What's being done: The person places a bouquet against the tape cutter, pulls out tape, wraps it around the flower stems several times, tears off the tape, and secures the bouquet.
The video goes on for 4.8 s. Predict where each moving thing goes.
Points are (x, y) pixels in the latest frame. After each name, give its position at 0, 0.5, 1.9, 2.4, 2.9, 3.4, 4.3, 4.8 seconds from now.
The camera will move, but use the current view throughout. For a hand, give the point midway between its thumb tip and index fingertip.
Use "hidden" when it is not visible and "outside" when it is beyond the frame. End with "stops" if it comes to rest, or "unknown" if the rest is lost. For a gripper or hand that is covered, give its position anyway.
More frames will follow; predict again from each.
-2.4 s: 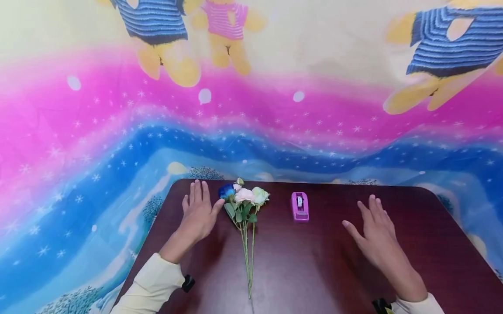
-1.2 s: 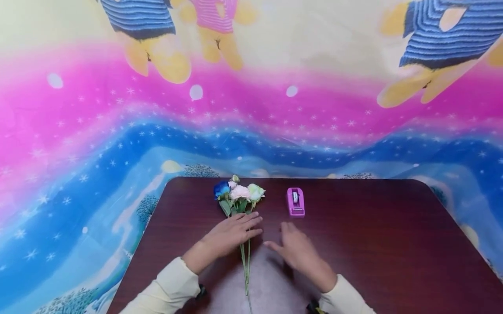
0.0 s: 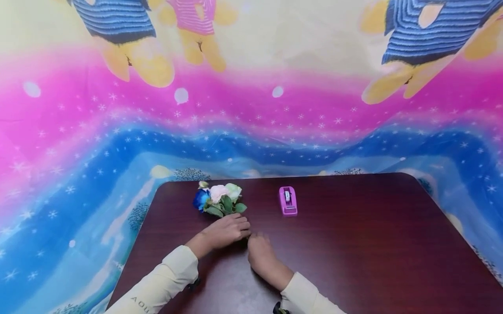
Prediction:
bouquet of artificial flowers: (226, 208) (223, 216) (233, 226) (234, 225) (238, 225) (243, 221) stops
left hand: (250, 233) (262, 224) (272, 226) (273, 224) (276, 224) (280, 219) stops

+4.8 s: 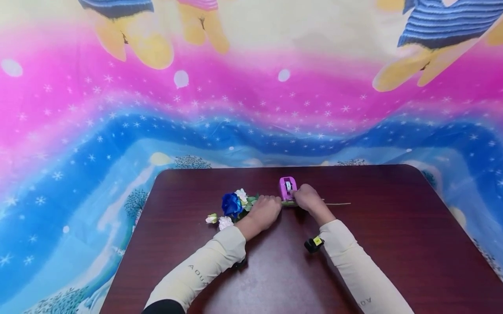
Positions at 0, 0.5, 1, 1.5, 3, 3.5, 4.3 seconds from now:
left hand: (279, 207) (279, 207) (279, 207) (280, 207) (290, 206) stops
right hand: (296, 196) (302, 204) (301, 207) (299, 212) (300, 209) (299, 208) (297, 200)

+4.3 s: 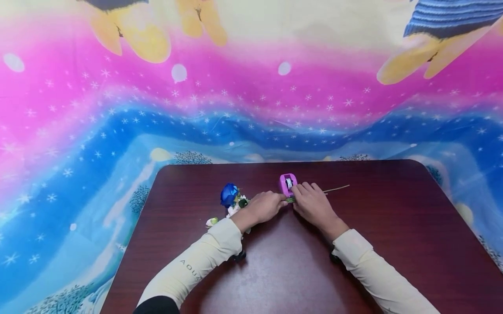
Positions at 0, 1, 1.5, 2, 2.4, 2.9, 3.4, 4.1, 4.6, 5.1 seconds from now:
left hand: (289, 205) (288, 202) (286, 204) (285, 204) (286, 205) (281, 202) (278, 202) (287, 198) (278, 200) (280, 200)

